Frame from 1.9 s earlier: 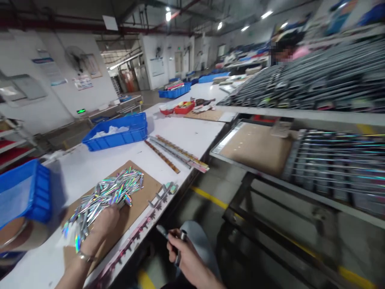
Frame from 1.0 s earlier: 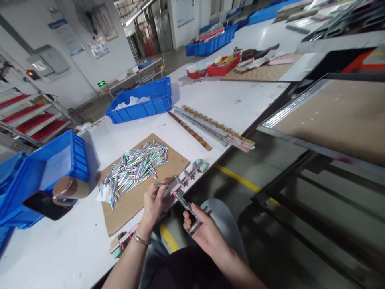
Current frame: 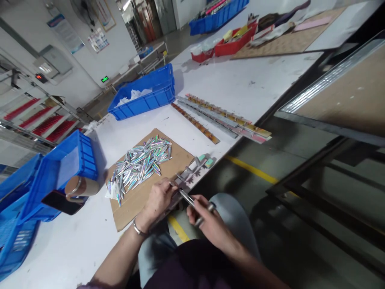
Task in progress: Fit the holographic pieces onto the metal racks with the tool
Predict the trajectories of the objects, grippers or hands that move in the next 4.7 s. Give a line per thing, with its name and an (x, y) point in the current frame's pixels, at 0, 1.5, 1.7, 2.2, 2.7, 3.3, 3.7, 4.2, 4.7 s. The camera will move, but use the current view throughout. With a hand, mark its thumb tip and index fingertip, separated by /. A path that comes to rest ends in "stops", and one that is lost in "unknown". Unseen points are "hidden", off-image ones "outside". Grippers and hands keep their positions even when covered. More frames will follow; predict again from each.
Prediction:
holographic leaf-shaped piece: (174, 183) (172, 186) (171, 186) (172, 188) (171, 188) (167, 195) (165, 197) (169, 192) (169, 192)
left hand: (176, 186)/(177, 190) (175, 188)/(177, 190) (175, 188)/(177, 189) (176, 189)/(177, 190) (178, 192)/(178, 193) (171, 198)/(174, 196) (173, 201)/(176, 199) (126, 175)/(122, 182) (134, 182)/(136, 182)
right hand: (193, 200)/(189, 203) (194, 214)/(189, 206) (193, 209)/(187, 202) (192, 207)/(189, 201) (191, 208)/(189, 208) (195, 209)/(192, 199) (194, 211)/(192, 202) (185, 206)/(187, 200) (185, 209)/(187, 203)

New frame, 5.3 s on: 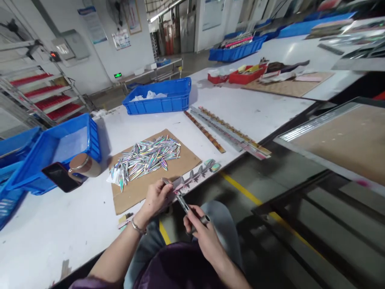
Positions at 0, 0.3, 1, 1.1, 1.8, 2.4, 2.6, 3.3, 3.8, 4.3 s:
metal T-handle socket wrench: (186, 209) (189, 209) (186, 205) (183, 205) (184, 212) (189, 223) (183, 220) (175, 216) (178, 213) (178, 209)
holographic leaf-shaped piece: (168, 182) (175, 183) (176, 183) (175, 184) (176, 186) (172, 185) stops
holographic leaf-shaped piece: hidden hidden hidden hidden hidden (137, 152) (145, 173) (157, 188) (167, 190) (165, 190)
left hand: (171, 184)/(172, 189) (176, 187)/(176, 192) (176, 186)/(176, 191) (176, 186)/(175, 191) (173, 194)/(175, 192) (140, 163)/(142, 162) (148, 173)/(148, 167) (162, 190)/(163, 190) (171, 195)/(169, 197) (169, 194)/(169, 196)
right hand: (188, 210)/(185, 212) (187, 212)/(186, 208) (188, 211)/(185, 206) (187, 212)/(185, 206) (190, 208)/(181, 211) (191, 221)/(191, 224) (186, 216)/(185, 223) (176, 220)/(175, 212) (179, 219)/(177, 211) (180, 214)/(176, 211)

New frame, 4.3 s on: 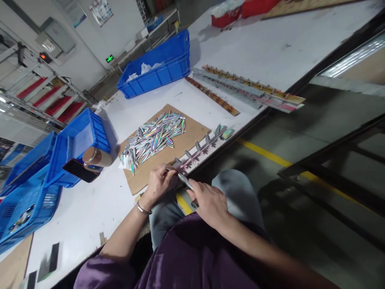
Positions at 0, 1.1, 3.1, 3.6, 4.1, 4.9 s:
metal T-handle socket wrench: (188, 184) (188, 195) hidden hidden (177, 189) (178, 200)
holographic leaf-shaped piece: hidden (143, 157) (162, 172) (161, 175) (162, 176) (170, 176)
left hand: (175, 171)/(176, 173) (146, 160)/(148, 158) (162, 177)/(164, 181) (161, 179)/(165, 181) (161, 178)/(165, 182) (169, 183)/(169, 183)
right hand: (189, 188)/(187, 185) (188, 194)/(192, 198) unknown

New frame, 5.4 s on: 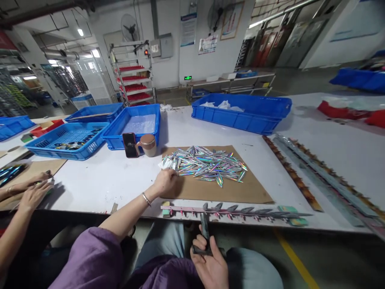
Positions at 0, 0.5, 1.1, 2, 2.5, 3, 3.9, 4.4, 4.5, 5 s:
metal T-handle socket wrench: (205, 230) (209, 240) (202, 235) (200, 233) (201, 232) (202, 231) (199, 233) (202, 230) (204, 231) (199, 229)
holographic leaf-shaped piece: hidden (167, 168) (177, 181) (194, 198) (201, 200) (200, 200) (197, 204) (203, 202) stops
left hand: (176, 178)/(178, 179) (168, 176)/(167, 177) (180, 187)/(178, 188) (200, 207)/(197, 210) (202, 208)/(199, 211) (201, 207)/(197, 209) (195, 212)/(196, 210) unknown
right hand: (212, 237)/(204, 231) (214, 245)/(208, 240) (207, 234)/(201, 232) (197, 235)/(198, 229) (205, 230)/(198, 229) (197, 231)/(193, 232) (203, 233)/(202, 244) (209, 230)/(205, 238) (210, 232)/(206, 239) (202, 231)/(200, 237)

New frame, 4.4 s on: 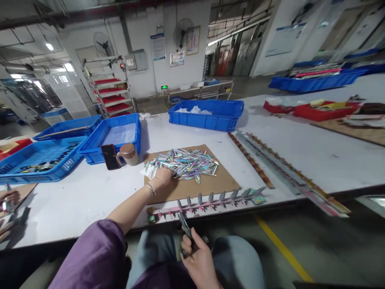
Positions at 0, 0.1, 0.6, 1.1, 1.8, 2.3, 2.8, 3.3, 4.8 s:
metal T-handle socket wrench: (186, 229) (187, 229) (182, 229) (179, 231) (177, 227) (179, 229) (177, 227) (175, 222) (172, 231)
holographic leaf-shaped piece: hidden hidden (157, 189) (166, 196) (172, 199) (172, 201) (172, 200) (170, 200) (169, 202)
right hand: (192, 227)/(190, 237) (192, 229)/(190, 237) (184, 230)/(184, 237) (182, 232)/(182, 239) (183, 229)/(176, 230) (181, 226)/(171, 236) (183, 225)/(176, 230) (177, 234)/(173, 229) (172, 234)/(171, 235)

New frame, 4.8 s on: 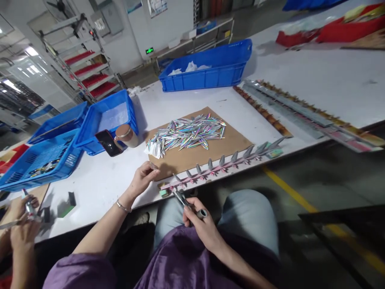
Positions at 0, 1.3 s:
holographic leaf-shaped piece: (153, 167) (166, 181)
left hand: (160, 172)/(158, 174) (172, 183)/(170, 184)

